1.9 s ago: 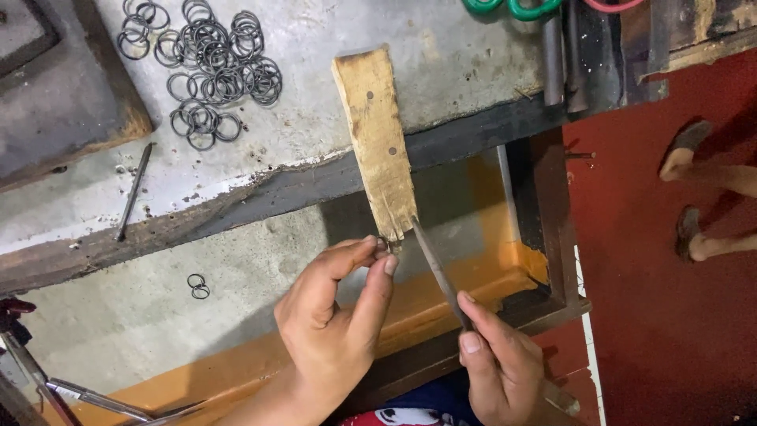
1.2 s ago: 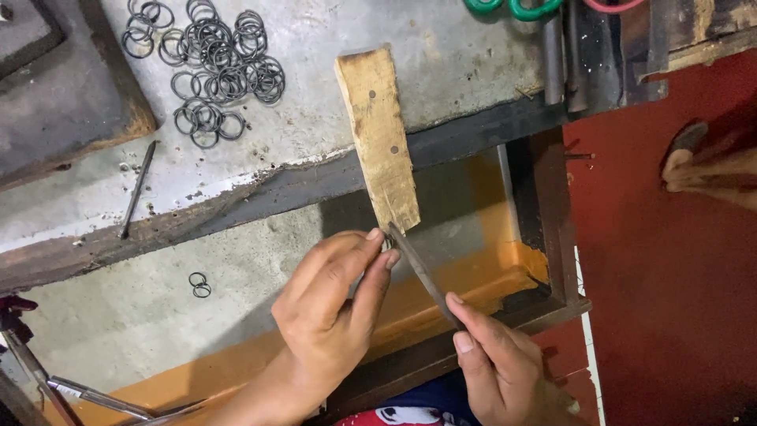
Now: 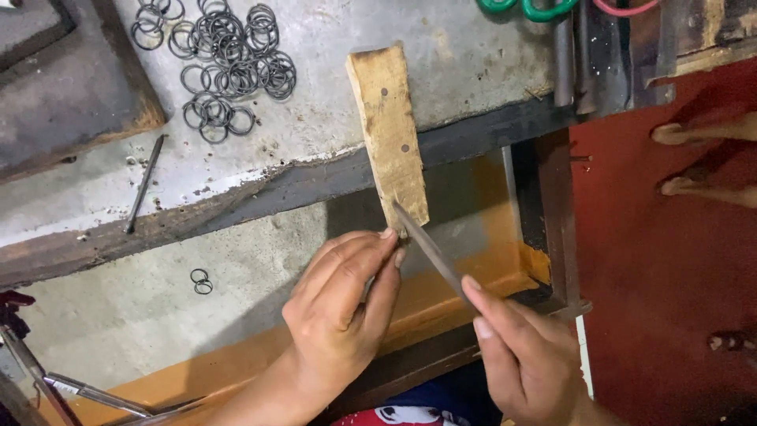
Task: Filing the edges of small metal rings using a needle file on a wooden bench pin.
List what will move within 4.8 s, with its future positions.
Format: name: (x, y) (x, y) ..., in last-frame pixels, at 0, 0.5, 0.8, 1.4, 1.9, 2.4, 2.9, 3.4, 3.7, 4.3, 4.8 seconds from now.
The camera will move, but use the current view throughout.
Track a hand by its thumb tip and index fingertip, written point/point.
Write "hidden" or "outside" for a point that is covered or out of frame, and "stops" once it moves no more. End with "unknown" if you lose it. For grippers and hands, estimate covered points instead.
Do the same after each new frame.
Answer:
metal needle file: (435, 258) (449, 279) (436, 277) (434, 273) (430, 253) (423, 210) (388, 195) (420, 253) (412, 210) (391, 201) (408, 238)
left hand: (400, 255)/(394, 240) (399, 253)/(386, 227) (397, 254)/(390, 224) (399, 255)/(386, 220) (403, 253)/(391, 224) stops
right hand: (483, 323)/(473, 282) (488, 341)/(480, 305) (482, 332)/(470, 298) (477, 327)/(463, 293) (475, 321)/(467, 288) (471, 288)/(467, 249) (443, 270)/(432, 231) (459, 308)/(453, 281) (463, 284)/(458, 248) (439, 275)/(432, 238) (451, 293)/(443, 264)

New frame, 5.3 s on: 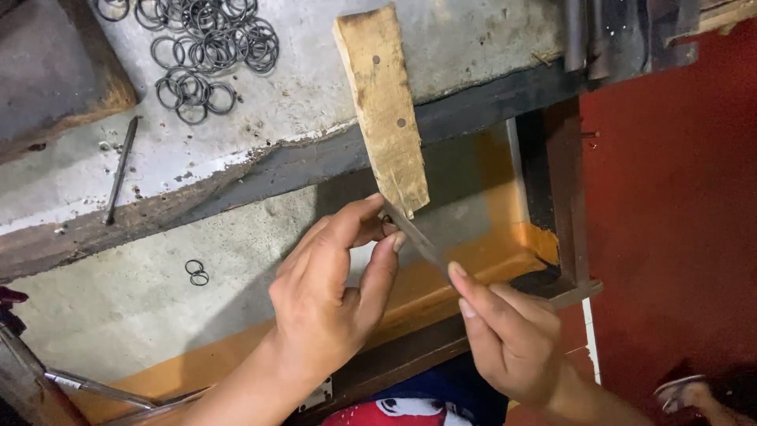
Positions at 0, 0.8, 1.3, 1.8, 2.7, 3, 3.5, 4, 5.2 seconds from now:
metal needle file: (421, 244) (392, 210) (416, 234) (423, 229) (430, 246) (426, 248) (426, 255) (446, 244) (425, 258)
left hand: (395, 235)/(378, 201) (393, 235)/(379, 203) (394, 234)/(381, 204) (396, 233)/(380, 205) (378, 235)/(365, 208) (375, 232)/(371, 207) (378, 229)/(370, 207) (379, 250)/(373, 225) (388, 238)/(392, 227)
right hand: (467, 297)/(456, 266) (448, 272)/(435, 240) (468, 294)/(457, 263) (476, 298)/(467, 259) (475, 310)/(460, 267) (469, 312)/(456, 267) (468, 319)/(457, 276) (470, 311)/(468, 261) (472, 326)/(463, 287)

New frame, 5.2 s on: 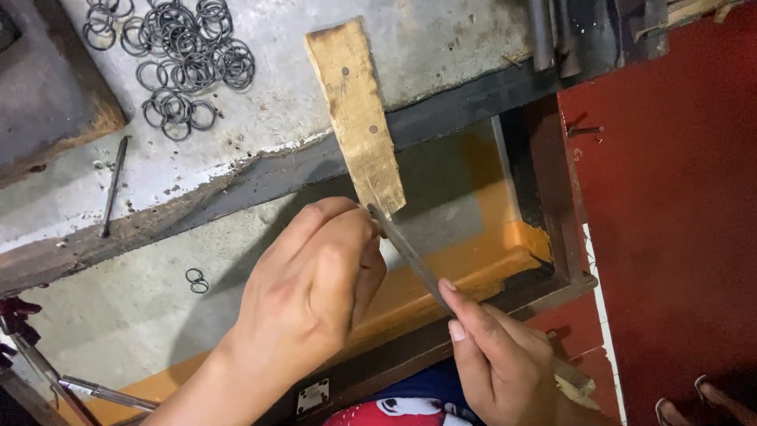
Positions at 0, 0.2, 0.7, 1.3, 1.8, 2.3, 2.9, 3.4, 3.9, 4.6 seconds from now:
metal needle file: (412, 258) (411, 258) (405, 252) (405, 250) (423, 251) (410, 266) (419, 264) (399, 211) (395, 260) (390, 243)
left hand: (365, 239)/(366, 228) (366, 238)/(369, 237) (381, 240)/(379, 234) (374, 231)/(372, 231) (378, 238)/(372, 227) (382, 240)/(371, 232) stops
right hand: (459, 323)/(449, 285) (460, 322)/(447, 282) (453, 329)/(442, 286) (456, 324)/(444, 284) (466, 329)/(460, 286) (460, 341)/(444, 297) (458, 341)/(451, 300) (436, 295)/(437, 254) (428, 329)/(422, 289) (424, 308)/(421, 276)

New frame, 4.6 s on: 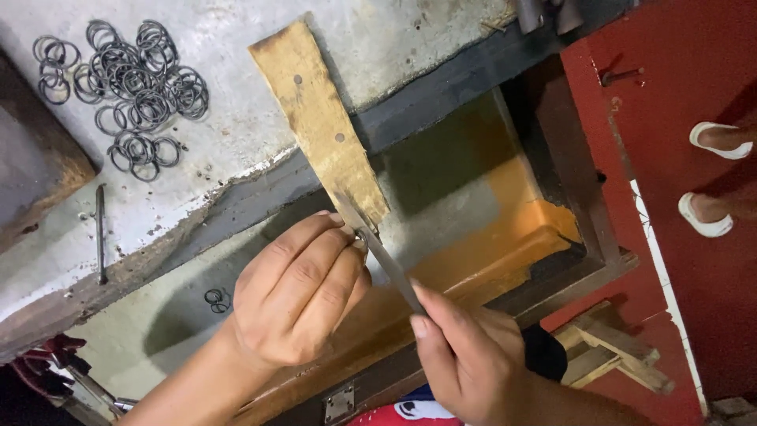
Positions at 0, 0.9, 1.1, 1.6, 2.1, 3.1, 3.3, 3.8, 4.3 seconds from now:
metal needle file: (381, 253) (354, 217) (375, 228) (381, 199) (362, 211) (359, 216) (384, 223) (357, 219) (385, 268)
left hand: (362, 260)/(352, 251) (359, 255)/(349, 247) (361, 261)/(349, 246) (362, 253)/(350, 248) (370, 263)/(354, 247) (366, 253)/(353, 246) (362, 247)/(354, 246) (356, 246)/(350, 247) (363, 256)/(350, 243)
right hand: (424, 320)/(418, 285) (405, 294)/(397, 259) (425, 313)/(417, 277) (427, 294)/(418, 258) (416, 294)/(411, 260) (413, 297)/(403, 264) (435, 321)/(425, 283) (410, 297)/(399, 266) (431, 344)/(422, 309)

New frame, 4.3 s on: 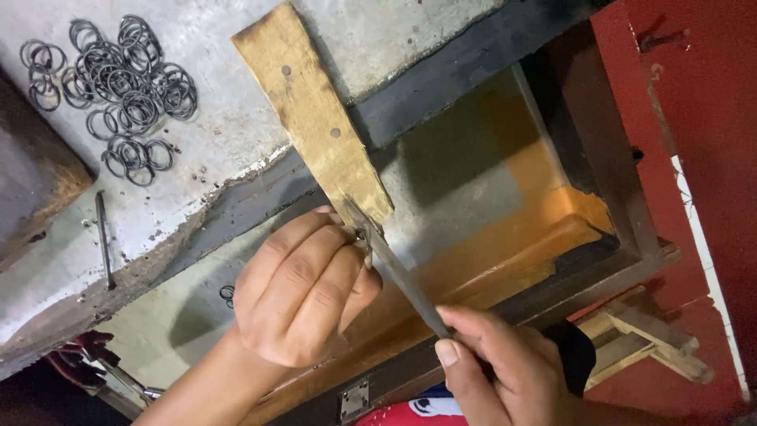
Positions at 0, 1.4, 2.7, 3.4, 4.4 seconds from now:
metal needle file: (395, 267) (385, 250) (430, 227) (396, 222) (422, 244)
small dark metal ring: (362, 240) (365, 239) (366, 296) (401, 363) (398, 330)
left hand: (365, 263)/(352, 247) (366, 252)/(356, 251) (369, 310)/(362, 298) (404, 384)/(390, 368) (390, 334)/(401, 336)
right hand: (445, 348)/(435, 310) (440, 334)/(430, 298) (456, 328)/(446, 288) (423, 356)/(415, 350) (424, 349)/(412, 317)

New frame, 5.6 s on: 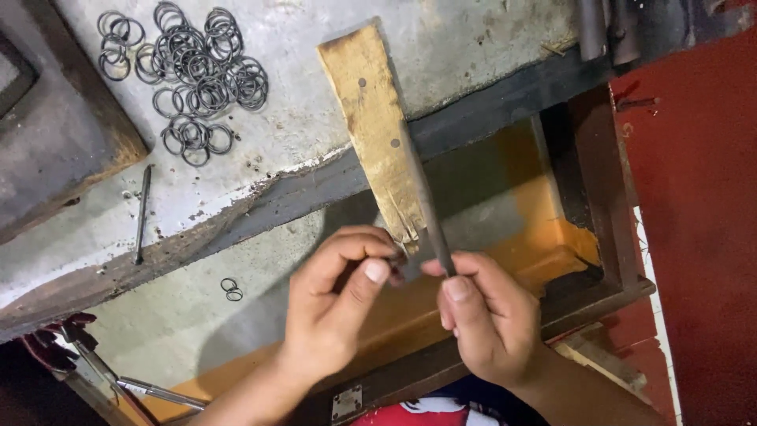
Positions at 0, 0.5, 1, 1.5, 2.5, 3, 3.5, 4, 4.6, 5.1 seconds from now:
metal needle file: (426, 199) (406, 217) (411, 217) (392, 211) (402, 237) (366, 207) (455, 266) (368, 213) (373, 218) (448, 265)
left hand: (379, 267)/(395, 258) (382, 252)/(384, 239) (381, 243)/(384, 236) (387, 244)/(385, 238) (390, 245)/(383, 241) stops
right hand: (454, 286)/(428, 270) (441, 291)/(423, 278) (443, 291)/(443, 261) (435, 282)/(433, 240) (457, 280)/(446, 261) (430, 272)/(416, 239) (501, 310)/(494, 290) (434, 260)/(419, 237) (438, 266)/(426, 243) (496, 300)/(487, 284)

